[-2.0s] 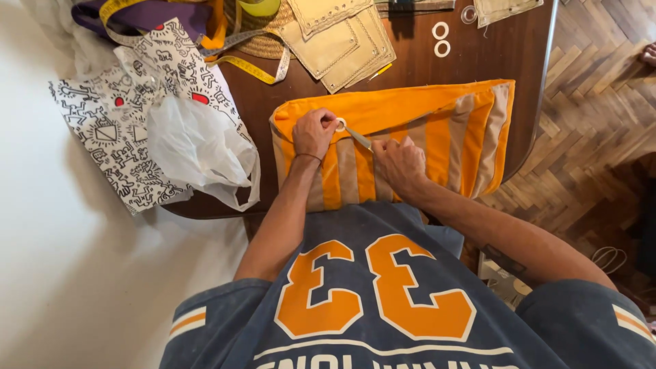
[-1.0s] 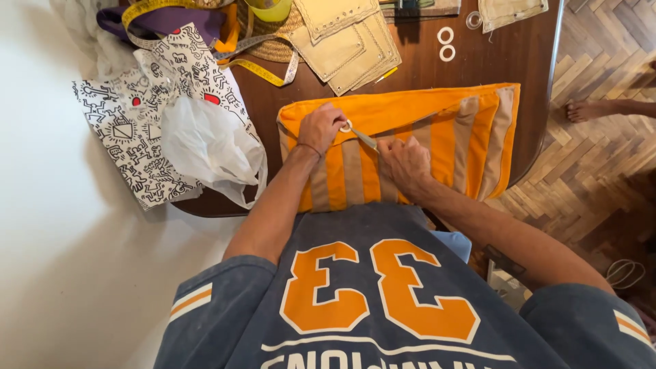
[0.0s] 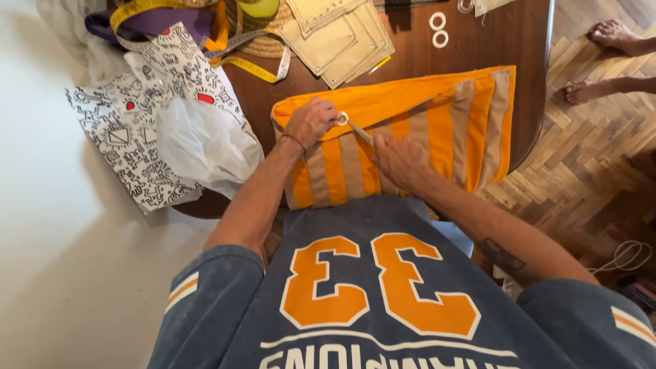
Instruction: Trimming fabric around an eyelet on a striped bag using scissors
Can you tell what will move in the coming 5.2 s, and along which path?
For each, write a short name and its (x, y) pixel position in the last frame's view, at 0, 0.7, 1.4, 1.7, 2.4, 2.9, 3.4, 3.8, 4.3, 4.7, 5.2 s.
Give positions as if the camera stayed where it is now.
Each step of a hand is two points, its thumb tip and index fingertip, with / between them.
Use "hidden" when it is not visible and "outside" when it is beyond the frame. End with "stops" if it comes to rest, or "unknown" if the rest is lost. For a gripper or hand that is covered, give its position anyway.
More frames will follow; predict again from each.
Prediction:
gold-handled scissors: (372, 141) (369, 148) (370, 146) (368, 146) (343, 155) (334, 153) (333, 152) (334, 149) (355, 165) (362, 160) (358, 157)
left hand: (342, 122)/(334, 121) (342, 122)/(333, 120) (341, 126)/(337, 124) (342, 130)/(337, 127) (335, 130)/(340, 124) (334, 125)/(338, 122) (333, 124)/(336, 123) (330, 128)/(337, 122) stops
right hand: (375, 151)/(386, 149) (369, 161)/(381, 156) (369, 159)/(382, 153) (368, 158)/(380, 153) (345, 170)/(350, 160) (335, 165)/(339, 151) (336, 163)/(338, 157) (331, 159)/(337, 160) (352, 176)/(363, 169) (369, 164)/(368, 151) (338, 119)/(338, 111)

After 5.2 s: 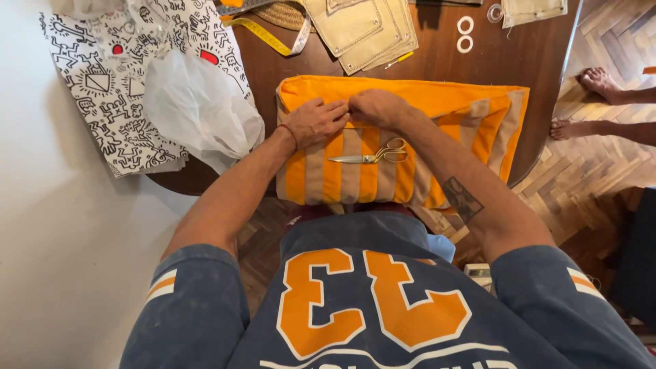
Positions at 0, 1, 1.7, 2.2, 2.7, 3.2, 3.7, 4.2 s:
left hand: (338, 125)/(346, 118) (339, 123)/(347, 120) (342, 109)/(344, 105) (346, 114)/(347, 105) (345, 112)/(347, 102) (343, 114)/(344, 99) (345, 115)/(345, 98) (351, 108)/(352, 117)
right hand: (350, 116)/(352, 108) (350, 121)/(366, 107) (352, 119)/(360, 105) (357, 125)/(364, 111) (363, 118)/(363, 109) (367, 119)/(363, 108) (374, 112)/(361, 103) (367, 118)/(372, 105)

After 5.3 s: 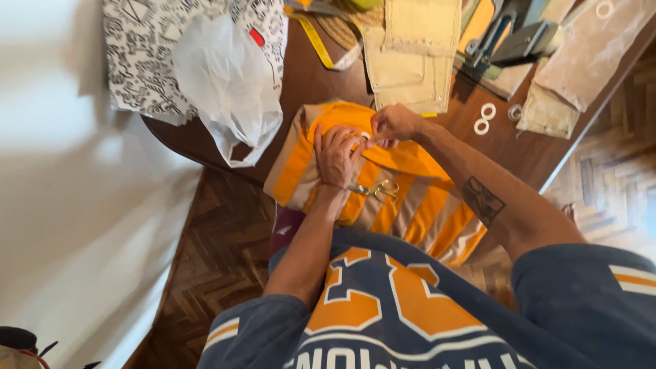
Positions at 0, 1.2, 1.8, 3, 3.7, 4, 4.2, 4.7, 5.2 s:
left hand: (368, 142)/(360, 139) (365, 144)/(361, 138) (356, 144)/(357, 135) (358, 140)/(356, 138) (359, 130)/(355, 130) (358, 130)/(352, 129) (355, 128)/(349, 130) (354, 127)/(348, 127) (353, 123)/(352, 119)
right hand: (369, 142)/(375, 139) (367, 143)/(370, 137) (364, 155)/(363, 138) (362, 138)/(362, 142) (354, 134)/(360, 136) (353, 136)/(360, 135) (351, 135)/(357, 136) (351, 132)/(357, 134) (350, 131)/(362, 123)

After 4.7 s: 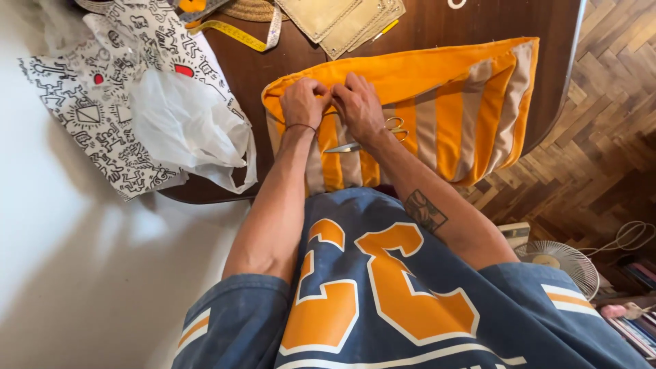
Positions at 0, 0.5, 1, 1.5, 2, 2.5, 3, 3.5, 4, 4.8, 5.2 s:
left hand: (331, 90)/(326, 94) (329, 87)/(327, 84) (328, 79)/(329, 77) (330, 84)/(333, 79) (328, 85)/(333, 82) (328, 111)/(338, 97) (342, 119)/(343, 102) (357, 116)/(352, 94) (362, 117)/(355, 93) (356, 115)/(350, 97) (354, 116)/(348, 99)
right hand: (329, 99)/(335, 97) (329, 97)/(335, 82) (326, 96)/(336, 91) (324, 95)/(335, 91) (325, 96)/(336, 91) (332, 100)/(338, 92) (356, 94)/(352, 94) (346, 84)/(343, 79) (350, 81)/(348, 78) (351, 81)/(353, 80) (361, 103)/(346, 88)

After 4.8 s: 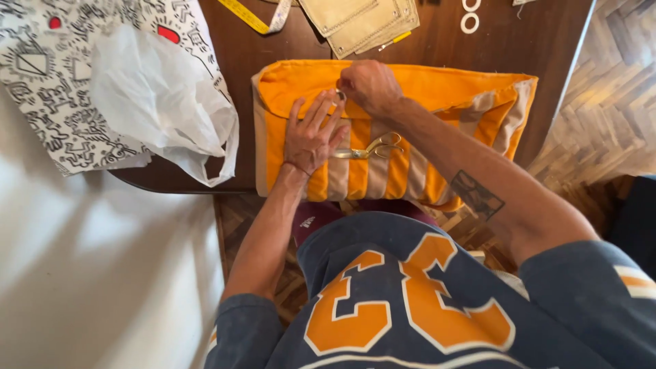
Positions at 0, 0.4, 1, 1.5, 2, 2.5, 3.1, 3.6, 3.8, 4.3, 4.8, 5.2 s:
gold-handled scissors: (363, 153) (363, 153) (363, 153) (363, 161) (380, 124) (367, 119) (364, 118) (368, 122) (362, 121) (358, 121) (360, 122) (363, 120)
right hand: (344, 87)/(346, 87) (353, 112)/(339, 93) (358, 114)/(346, 86) (378, 159)/(374, 155) (386, 135)/(380, 110) (376, 132)/(366, 110) (370, 138)/(361, 110) (376, 140)/(359, 113) (376, 145)/(359, 115) (369, 148)/(358, 117) (374, 148)/(358, 116) (384, 147)/(362, 115)

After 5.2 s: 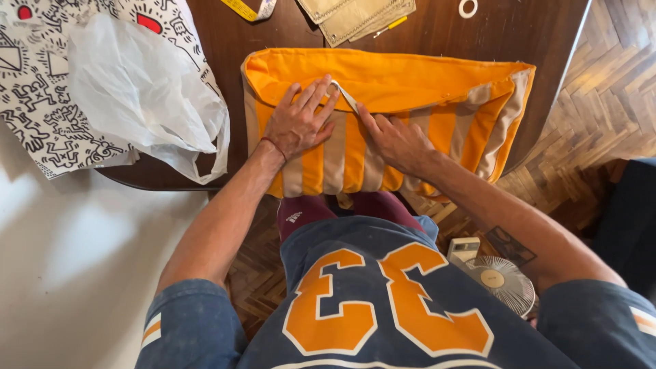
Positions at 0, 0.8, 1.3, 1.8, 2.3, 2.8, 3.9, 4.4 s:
gold-handled scissors: (361, 112) (364, 115) (342, 121) (339, 123) (334, 127) (329, 123) (419, 91) (391, 156)
orange and tan striped bag: (385, 123) (382, 123) (384, 125) (384, 126) (382, 127) (381, 125) (387, 132) (331, 135)
left hand: (336, 120)/(337, 94) (337, 127)/(336, 97) (329, 129)/(334, 92) (330, 135)/(332, 98) (328, 140)/(330, 99) (325, 133)/(333, 89) (326, 153)/(315, 121) (303, 112)/(307, 82)
right hand: (382, 138)/(359, 106) (377, 133)/(354, 106) (348, 151)/(343, 115) (338, 153)/(341, 119) (330, 158)/(338, 122) (317, 155)/(335, 118) (417, 111)/(422, 82) (393, 171)/(392, 149)

